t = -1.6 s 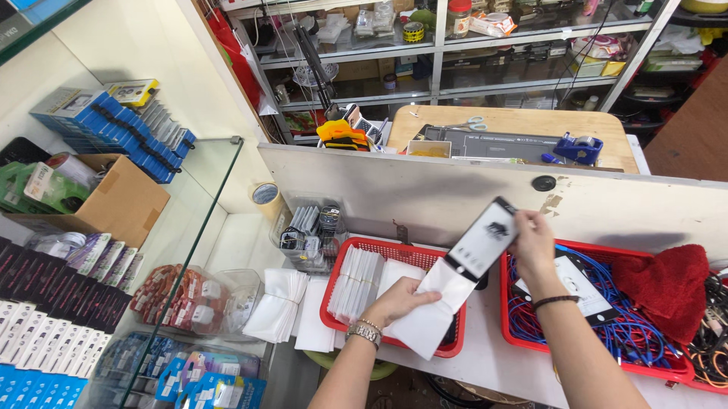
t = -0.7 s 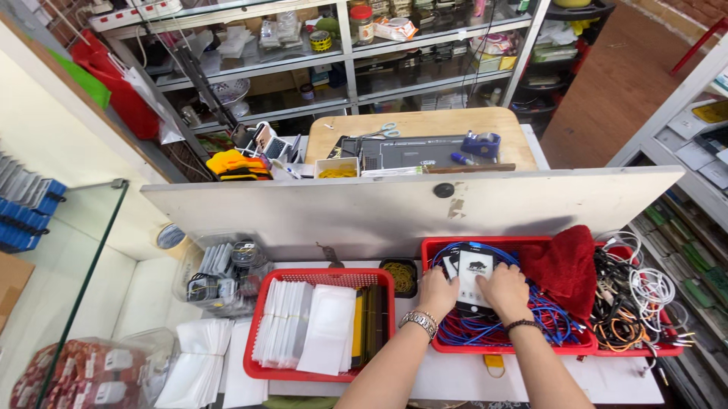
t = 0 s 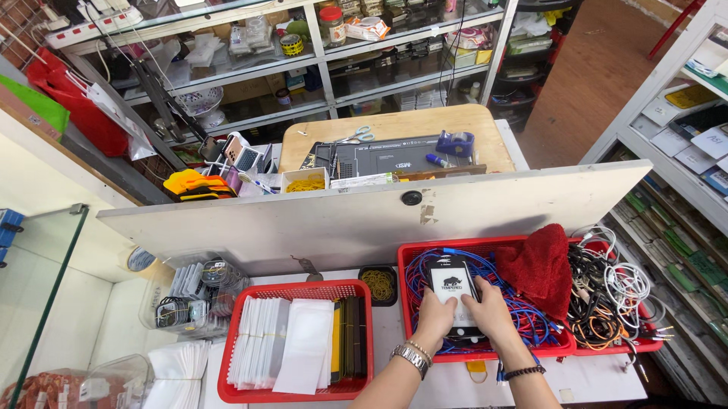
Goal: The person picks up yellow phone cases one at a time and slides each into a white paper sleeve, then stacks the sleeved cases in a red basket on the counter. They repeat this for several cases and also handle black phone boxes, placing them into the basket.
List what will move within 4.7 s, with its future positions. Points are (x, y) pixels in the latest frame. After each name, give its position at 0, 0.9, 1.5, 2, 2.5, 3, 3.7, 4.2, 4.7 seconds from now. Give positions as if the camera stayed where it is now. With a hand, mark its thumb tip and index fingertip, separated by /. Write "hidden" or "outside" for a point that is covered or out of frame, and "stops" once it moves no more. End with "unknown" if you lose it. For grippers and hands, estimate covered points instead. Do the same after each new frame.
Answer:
black-edged screen protector with white label: (454, 295) (403, 276) (358, 258) (293, 293) (284, 295) (289, 286) (263, 332) hidden hidden
stack of white-labelled screen protectors: (454, 298) (419, 280) (330, 267) (257, 292) (250, 290) (247, 287) (217, 360) (278, 386) (289, 362)
yellow rubber band: hidden hidden hidden hidden hidden (327, 272) (300, 298) hidden hidden
left hand: (455, 299)/(435, 288) (450, 280)/(404, 253) (345, 248)/(343, 241) (289, 275)/(303, 281) (284, 279)/(302, 288) (279, 270)/(312, 273) (245, 322)/(284, 308) (307, 339)/(321, 337) (317, 351)/(314, 336)
right hand: (463, 295)/(478, 275) (425, 297)/(444, 270) (351, 298)/(376, 252) (357, 284)/(365, 278) (350, 278)/(359, 281) (333, 270)/(335, 275) (309, 296)/(313, 300) (304, 315)/(298, 316) (324, 285)/(312, 285)

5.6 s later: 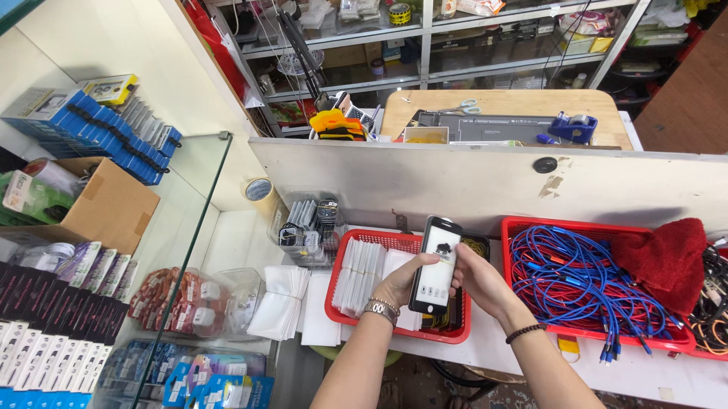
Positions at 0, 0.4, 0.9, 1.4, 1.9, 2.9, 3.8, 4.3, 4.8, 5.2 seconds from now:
black-edged screen protector with white label: (436, 266) (496, 266) (491, 286) (482, 281) (485, 277) hidden (411, 286) stops
stack of white-labelled screen protectors: (436, 266) (495, 265) (488, 284) (479, 279) (484, 276) (406, 294) stops
white paper sleeve: (398, 273) (402, 285) (408, 279) (413, 278) (393, 260) hidden hidden hidden hidden hidden
stack of empty white sleeves: (398, 273) (402, 287) (408, 282) (414, 281) (394, 263) (363, 248) (295, 295) (310, 305) stops
yellow rubber band: (437, 260) (498, 261) (490, 277) (480, 272) hidden hidden hidden hidden hidden hidden
bundle of sleeved screen protectors: (370, 276) (370, 276) (370, 276) (370, 276) (370, 276) (370, 276) (370, 276) (368, 280) (379, 262) (402, 280)
yellow rubber band: hidden hidden hidden hidden hidden hidden hidden (356, 273) (383, 270) (410, 267)
left hand: (438, 251)/(461, 262) (412, 274)/(389, 263) (424, 280)/(384, 264) (430, 281)/(389, 267) (404, 258)/(386, 251) (347, 259)/(334, 229) (288, 280)/(283, 268) (307, 265)/(298, 253) (376, 239)/(375, 239) (410, 256)/(425, 272)
right hand: (458, 244)/(442, 252) (516, 255)/(499, 246) (511, 267)/(492, 260) (502, 260)/(485, 254) (487, 260)/(487, 254) (372, 259)/(378, 241) (332, 250)/(336, 240) (347, 275)/(369, 259) (371, 261)/(381, 252) (411, 267)/(414, 274)

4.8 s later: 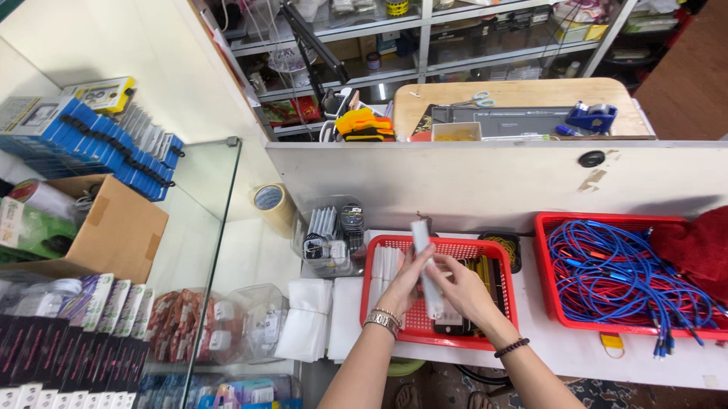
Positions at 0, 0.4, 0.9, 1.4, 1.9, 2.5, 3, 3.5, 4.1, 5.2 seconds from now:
bundle of sleeved screen protectors: (428, 269) (462, 289) (457, 291) (442, 281) (454, 292) stops
yellow rubber band: (442, 279) (480, 276) (533, 222) hidden hidden hidden hidden hidden hidden hidden
white sleeve marked 6+: hidden hidden hidden hidden hidden hidden (445, 275) (507, 248) (595, 236) (609, 295)
black screen protector: hidden hidden hidden hidden hidden hidden (423, 277) (465, 249) (521, 240) (626, 241)
left hand: (433, 247)/(426, 246) (479, 265)/(491, 280) (477, 278)/(479, 281) (460, 275)/(433, 249) (453, 267)/(435, 256) (452, 285)/(437, 276) (423, 244)/(426, 240) (438, 219)/(452, 218) (517, 244)/(510, 243) (524, 263)/(519, 264)
right hand: (433, 272)/(438, 260) (481, 276)/(484, 283) (536, 211)/(530, 219) (509, 231)/(507, 226) (483, 257)/(480, 263) (492, 262)/(485, 259) (440, 298)/(433, 291) (500, 267)/(496, 257) (535, 264)/(526, 245) (652, 207)/(656, 196)

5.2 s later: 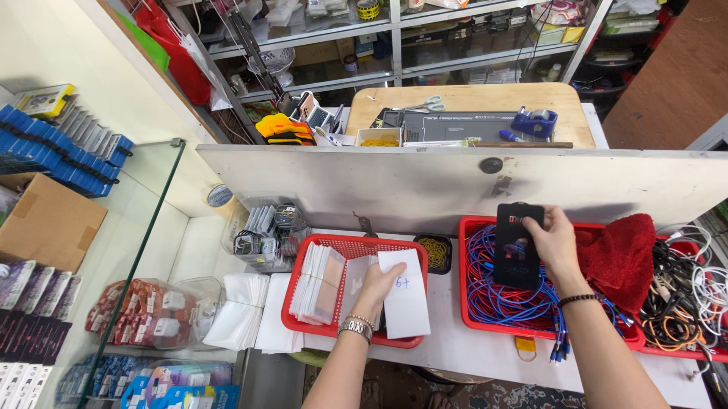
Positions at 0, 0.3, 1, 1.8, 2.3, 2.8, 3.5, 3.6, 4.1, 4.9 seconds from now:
stack of white-labelled screen protectors: (367, 281) (367, 281) (367, 281) (367, 281) (357, 290) (377, 288) (370, 297) hidden hidden hidden
bundle of sleeved screen protectors: (357, 284) (357, 284) (357, 284) (333, 282) (430, 258) (423, 270) (386, 253) (360, 244) (349, 267) (383, 293)
white sleeve marked 6+: (404, 293) (409, 293) (297, 279) hidden hidden (348, 297) stops
black screen protector: (518, 247) (543, 281) (539, 276) stops
left hand: (406, 264)/(407, 264) (414, 274)/(411, 268) (321, 269)/(315, 261) (325, 280)/(319, 264) (355, 274)/(348, 259) (390, 280)/(384, 266) (349, 245)/(366, 275) (343, 241)/(366, 290) (363, 259)/(369, 246) (383, 272)/(377, 265)
right hand: (519, 215)/(527, 204) (486, 248)/(504, 222) (367, 277)/(372, 278) (329, 280)/(350, 271) (443, 264)/(445, 253) (437, 272)/(426, 268) (404, 258)/(407, 247) (383, 255)/(389, 239) (374, 273)/(383, 257) (433, 279)/(440, 274)

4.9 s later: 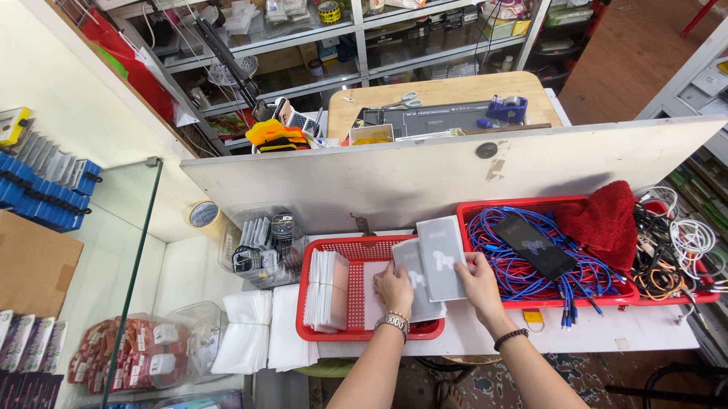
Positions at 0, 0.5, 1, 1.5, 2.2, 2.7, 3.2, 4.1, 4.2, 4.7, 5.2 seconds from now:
bundle of sleeved screen protectors: (417, 281) (431, 277) stops
white paper sleeve: (442, 259) (450, 256) (442, 284) hidden hidden hidden hidden hidden hidden hidden hidden
black screen protector: (442, 259) (447, 238) (539, 224) (530, 240) (530, 240) hidden hidden hidden hidden hidden hidden
white paper sleeve: hidden hidden hidden (423, 276) (434, 248) (390, 272) (383, 274) (370, 276) (370, 276) hidden hidden
black screen protector: hidden hidden hidden (420, 277) (426, 229) (528, 233) (526, 238) (526, 238) (526, 238) hidden hidden
white paper sleeve: hidden hidden hidden hidden hidden hidden (397, 275) (426, 251) (431, 256) (390, 266) (369, 257)
black screen protector: hidden hidden hidden hidden hidden hidden (399, 273) (424, 235) (432, 239) (531, 224) (526, 237)
left hand: (403, 263)/(393, 258) (446, 243)/(450, 247) (446, 266)/(444, 267) (418, 259)/(398, 259) (428, 234)/(432, 234) (384, 250)/(371, 242) (392, 253)/(382, 253) (419, 234)/(425, 235) (431, 241)/(434, 244) (389, 262)/(385, 259) (366, 264)/(362, 258)
right hand: (454, 262)/(458, 257) (457, 268)/(450, 261) (545, 196)/(551, 187) (463, 244)/(472, 236) (441, 251)/(437, 243) (523, 203)/(535, 188) (436, 253)/(442, 239) (436, 267)/(429, 262) (442, 252)/(443, 244) (540, 189)/(552, 180) (457, 234)/(457, 227)

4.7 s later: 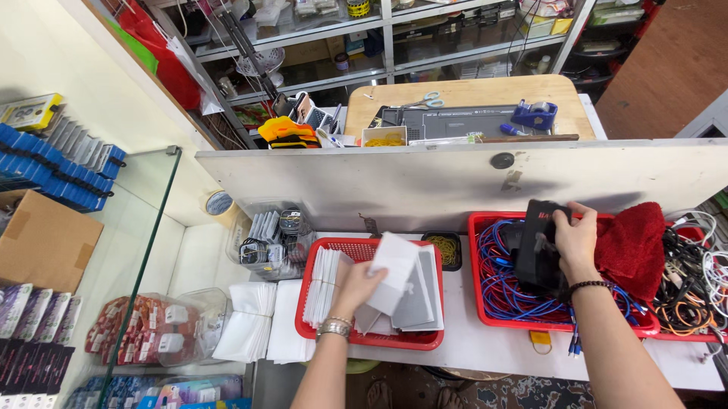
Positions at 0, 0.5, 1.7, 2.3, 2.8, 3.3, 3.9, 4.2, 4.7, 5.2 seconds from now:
white paper sleeve: (390, 273) (370, 261) (358, 302) (358, 302) (358, 302) hidden hidden hidden hidden hidden
black screen protector: (541, 243) (533, 258) (533, 258) hidden hidden hidden hidden hidden hidden hidden
white paper sleeve: hidden hidden (445, 247) (498, 281) (509, 286) (362, 293) hidden hidden hidden hidden
black screen protector: hidden hidden (445, 241) (520, 260) (562, 247) (539, 261) (536, 270) (536, 270) (536, 270) hidden
white paper sleeve: hidden hidden hidden hidden hidden hidden (388, 268) (413, 277) (432, 290) (358, 296)
black screen protector: hidden hidden hidden hidden hidden hidden (388, 268) (413, 277) (483, 242) (529, 258)
left hand: (388, 269)/(385, 266) (365, 269)/(362, 262) (441, 235)/(445, 230) (501, 271)/(496, 262) (506, 273)/(505, 272) (378, 286)/(356, 262) (385, 251)/(380, 242) (420, 267)/(420, 265) (435, 282)/(434, 283) (394, 258)/(370, 242)
right hand: (554, 207)/(569, 198) (460, 247)/(461, 240) (452, 268)/(446, 257) (532, 219)/(522, 229) (565, 238)/(585, 220) (542, 252)/(553, 219) (432, 263)/(433, 249) (443, 240)/(437, 243) (512, 217)/(508, 220) (525, 245)/(543, 211)

